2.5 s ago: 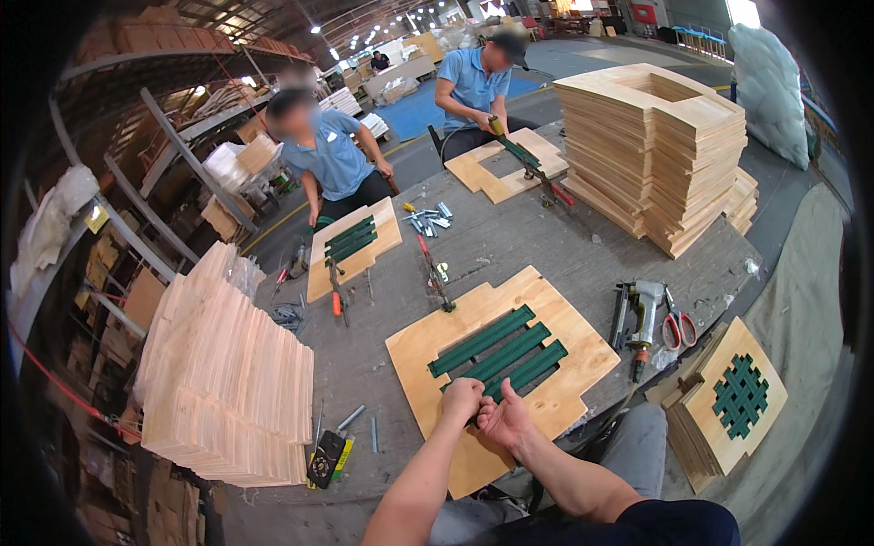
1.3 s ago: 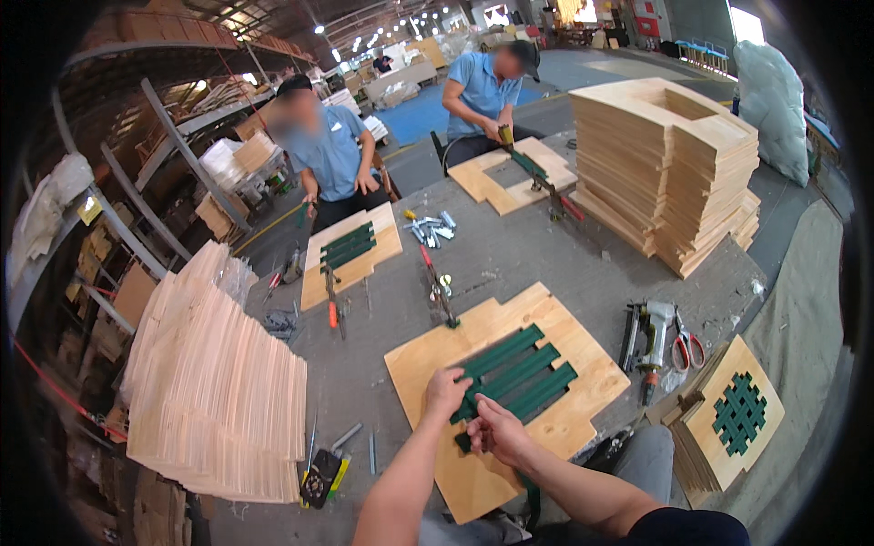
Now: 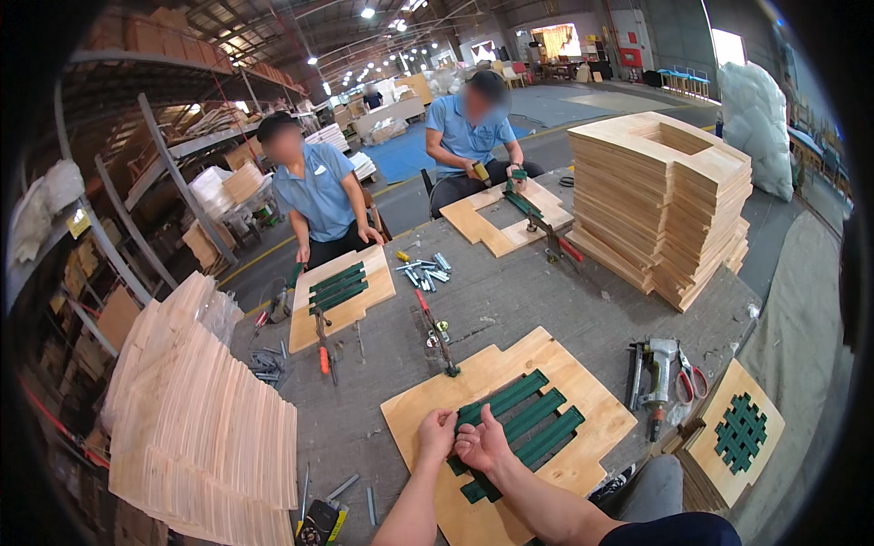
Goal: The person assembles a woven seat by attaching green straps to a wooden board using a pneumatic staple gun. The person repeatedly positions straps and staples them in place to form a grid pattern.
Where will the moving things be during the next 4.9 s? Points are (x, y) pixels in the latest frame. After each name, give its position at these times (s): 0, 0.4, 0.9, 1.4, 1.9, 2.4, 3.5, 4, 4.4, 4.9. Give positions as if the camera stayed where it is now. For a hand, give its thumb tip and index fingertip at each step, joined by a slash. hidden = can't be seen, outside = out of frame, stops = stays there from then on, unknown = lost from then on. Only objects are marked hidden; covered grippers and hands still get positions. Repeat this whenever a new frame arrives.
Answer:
long green webbing strap: (464, 440) (469, 448) (492, 447) (493, 450) (491, 456) (501, 460) (512, 459) (502, 459) stops
left hand: (454, 411)/(453, 412) (463, 412)/(465, 421) (441, 394)/(442, 403) (443, 395)/(445, 395) (453, 406)/(450, 402) (455, 404)/(457, 405) (470, 437)/(473, 427) (469, 427)/(455, 410) (459, 424)/(450, 407) (460, 426)/(453, 409)
right hand: (488, 404)/(463, 418) (484, 403)/(464, 417) (492, 496)/(487, 491) (497, 516)/(494, 510) (492, 520)/(491, 513) (473, 407)/(473, 396) (466, 397)/(468, 396) (454, 398)/(458, 395) stops

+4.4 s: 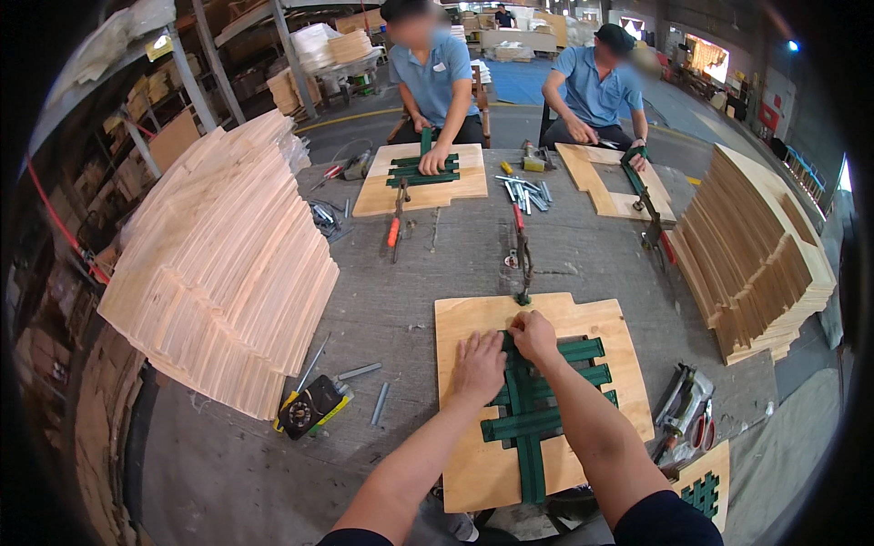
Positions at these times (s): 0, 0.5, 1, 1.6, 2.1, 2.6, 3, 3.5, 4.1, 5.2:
pneumatic staple gun: (686, 401) (686, 401) (686, 401) (686, 401) (700, 382) (542, 346) (531, 343) (527, 343) (523, 344) (534, 348)
right hand: (509, 327)/(515, 326) (507, 325)/(514, 323) (511, 321)/(514, 323) (708, 397)/(709, 408) (696, 366)/(703, 361) (525, 322)/(530, 327) (512, 322)/(518, 326) (509, 324)/(515, 330) (503, 332)/(511, 336) (513, 319)/(521, 326)

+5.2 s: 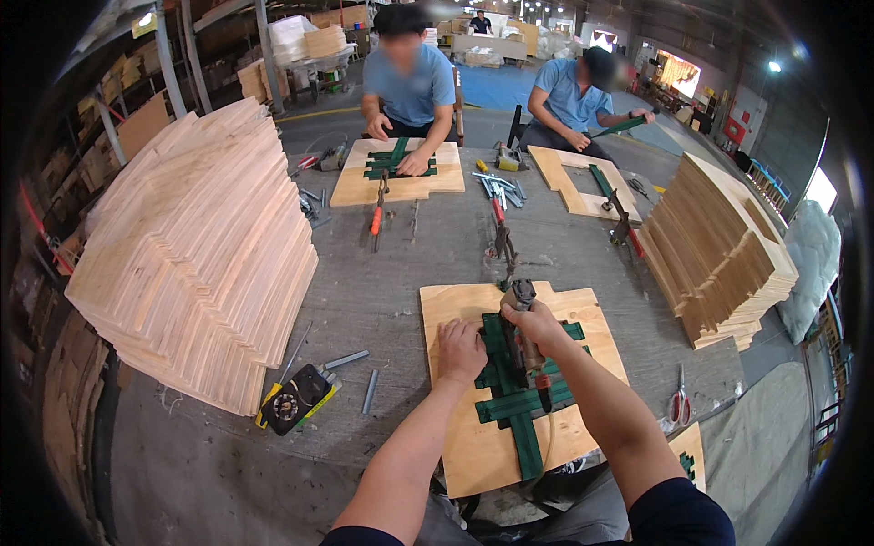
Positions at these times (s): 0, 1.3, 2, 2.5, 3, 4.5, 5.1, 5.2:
pneumatic staple gun: (523, 332) (555, 462) (568, 458) (590, 438) (588, 435) (602, 449) (602, 436) (610, 419)
strip of silver staples: (370, 390) (370, 390) (370, 390) (370, 390) (547, 421) hidden hidden hidden
left hand: (479, 335)/(478, 324) (523, 475)/(542, 469) (558, 523)/(548, 481) (369, 397)/(350, 385) (529, 446)/(524, 438) (580, 502)/(574, 470) (587, 457)/(576, 427) (565, 472)/(554, 450)
right hand: (503, 304)/(509, 312) (575, 425)/(539, 442) (594, 410)/(554, 430) (621, 404)/(589, 413) (620, 406)/(582, 413) (626, 415)/(587, 419) (605, 420)/(586, 425) (613, 405)/(602, 409)

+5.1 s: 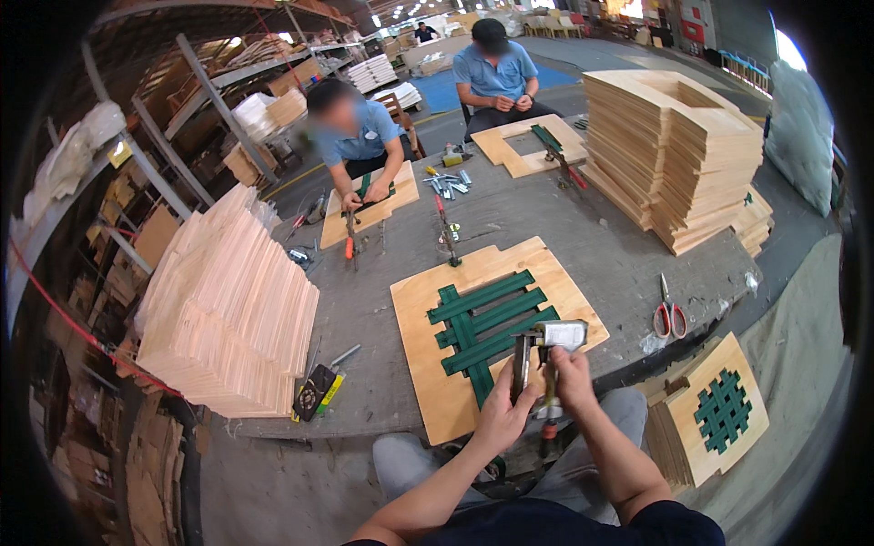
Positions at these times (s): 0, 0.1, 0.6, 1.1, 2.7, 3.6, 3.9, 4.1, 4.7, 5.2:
pneumatic staple gun: (546, 362) (565, 346) (583, 311) (579, 307) stops
left hand: (534, 384)/(519, 358) (529, 405)/(521, 387) (451, 425)/(470, 434) (498, 427)/(496, 422) (483, 415)/(494, 379) (489, 419)/(498, 387) stops
right hand: (553, 346)/(542, 357) (561, 331)/(564, 339) (572, 286)/(592, 298) (582, 300)/(595, 297) (501, 444)/(502, 463) (499, 414)/(501, 431) (502, 424)/(493, 434) (505, 421)/(495, 430) (501, 429)/(495, 428) (504, 445)/(502, 465)

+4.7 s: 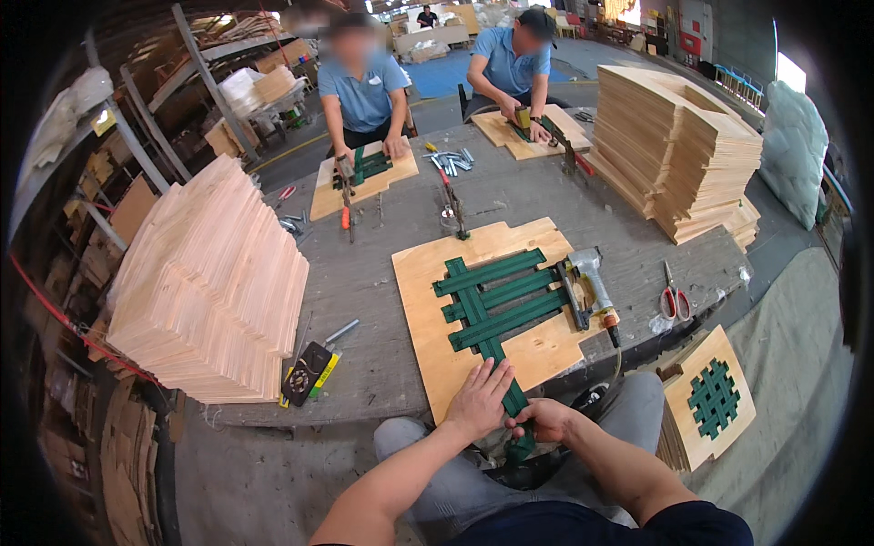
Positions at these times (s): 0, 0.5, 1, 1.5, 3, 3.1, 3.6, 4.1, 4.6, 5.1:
left hand: (500, 402)/(510, 367) (500, 404)/(512, 373) (496, 403)/(514, 373) (498, 405)/(516, 380) (514, 399)/(512, 411) stops
right hand: (512, 413)/(505, 413) (517, 430)/(516, 450) (520, 437)/(521, 459) (522, 448)/(528, 465) (584, 528)/(569, 541) outside (626, 540)/outside (652, 474)/(640, 476) (636, 483)/(636, 478) (623, 490)/(629, 479)

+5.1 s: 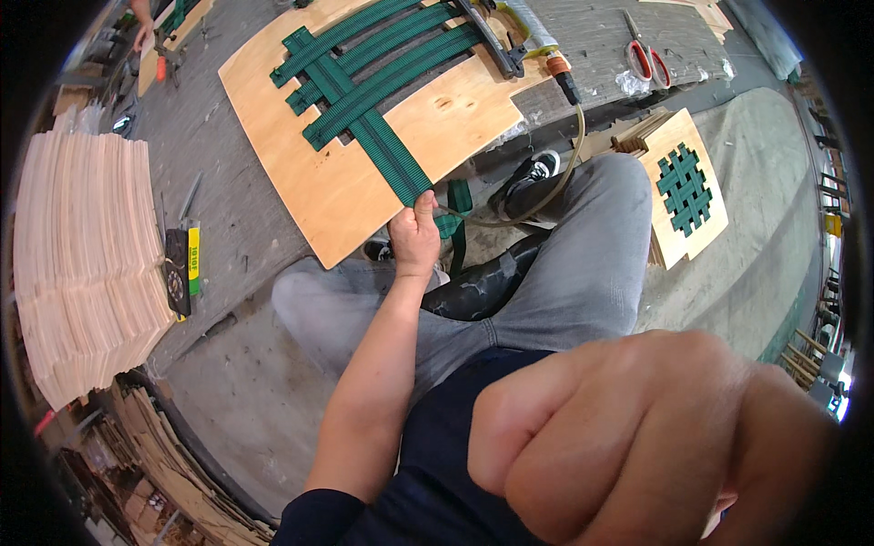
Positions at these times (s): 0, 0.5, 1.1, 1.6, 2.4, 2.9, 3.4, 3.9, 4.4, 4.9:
long green webbing strap: (348, 106) (347, 107) (347, 108) (346, 111) (346, 111) (363, 98) (366, 100) (379, 99) (375, 96) (361, 102)
pneumatic staple gun: (522, 27) (522, 27) (522, 27) (522, 27) (522, 27) (525, 24) (473, 146) (450, 159) (443, 165) (443, 167)
left hand: (428, 188)/(431, 207) (428, 189)/(430, 207) (426, 189)/(430, 207) (425, 193)/(428, 206) (430, 193)/(431, 204) (448, 192)/(441, 196) (451, 194)/(434, 177) (460, 197)/(444, 172) (459, 195)/(440, 169) (442, 193)/(427, 170)
right hand: outside/(677, 534) outside/(685, 534) outside/(696, 539) (610, 474)/(653, 402) (508, 58)/(506, 50) (515, 16)/(529, 14) (433, 137)/(446, 130) (404, 162)/(423, 157) (405, 176)/(412, 156) (402, 176)/(418, 157)

